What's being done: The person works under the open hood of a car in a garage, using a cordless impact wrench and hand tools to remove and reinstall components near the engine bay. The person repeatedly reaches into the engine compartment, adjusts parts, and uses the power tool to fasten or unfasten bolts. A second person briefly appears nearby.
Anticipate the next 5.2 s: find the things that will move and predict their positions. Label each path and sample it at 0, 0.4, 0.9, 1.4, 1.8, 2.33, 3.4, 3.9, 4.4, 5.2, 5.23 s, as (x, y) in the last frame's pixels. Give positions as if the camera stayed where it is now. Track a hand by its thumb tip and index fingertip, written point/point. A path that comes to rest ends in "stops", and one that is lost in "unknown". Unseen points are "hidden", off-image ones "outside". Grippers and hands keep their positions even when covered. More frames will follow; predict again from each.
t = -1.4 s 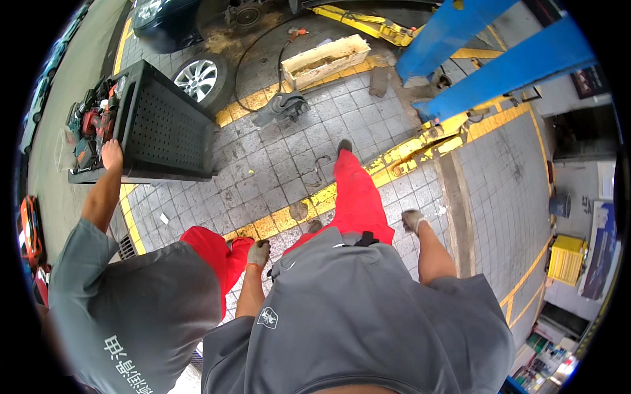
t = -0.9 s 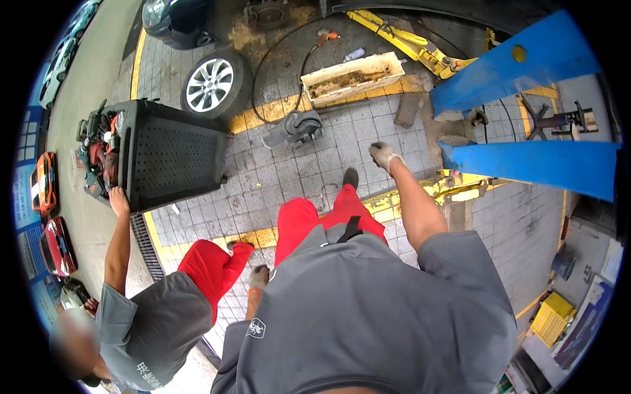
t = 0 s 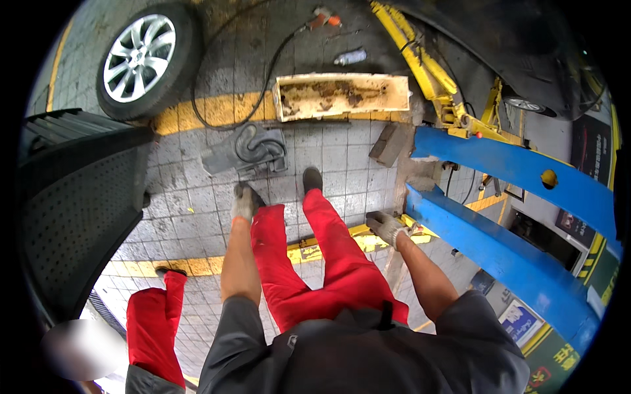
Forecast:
dark grey plastic air intake box: (248, 151) (246, 152) (250, 180) outside outside outside outside outside outside hidden hidden
left hand: (245, 187)/(251, 199) (245, 164)/(257, 171) (251, 205)/(259, 207) (237, 314)/(243, 289) (260, 358)/(255, 348) (306, 390)/(300, 385) outside outside outside/(155, 389) (63, 324)/(60, 314) (59, 321)/(56, 310)
right hand: (368, 221)/(368, 218) (402, 258)/(401, 256) (375, 234)/(374, 230) (335, 304)/(309, 269) outside/(295, 379) outside outside outside outside (72, 358)/(58, 334) unknown

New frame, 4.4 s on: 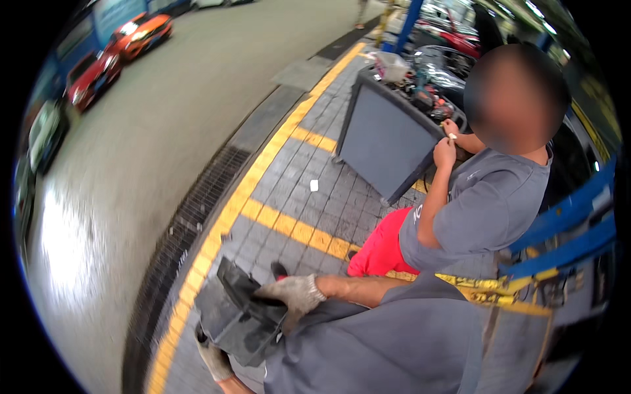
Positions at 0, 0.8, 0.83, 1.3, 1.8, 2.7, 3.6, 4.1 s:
dark grey plastic air intake box: (240, 313) (226, 150) (229, 143) (277, 92) (315, 57) (374, 58) (420, 55) (441, 65)
left hand: (205, 328)/(203, 316) (209, 155)/(210, 154) (213, 148)/(213, 147) (264, 88)/(265, 88) (326, 67)/(327, 69) (369, 55)/(371, 57) (417, 50)/(424, 51) (445, 62)/(451, 64)
right hand: (286, 332)/(253, 294) (232, 148)/(243, 136) (235, 141)/(247, 131) (281, 87)/(294, 88) (311, 50)/(319, 56) (375, 54)/(383, 62) (410, 52)/(424, 62) (432, 56)/(443, 68)

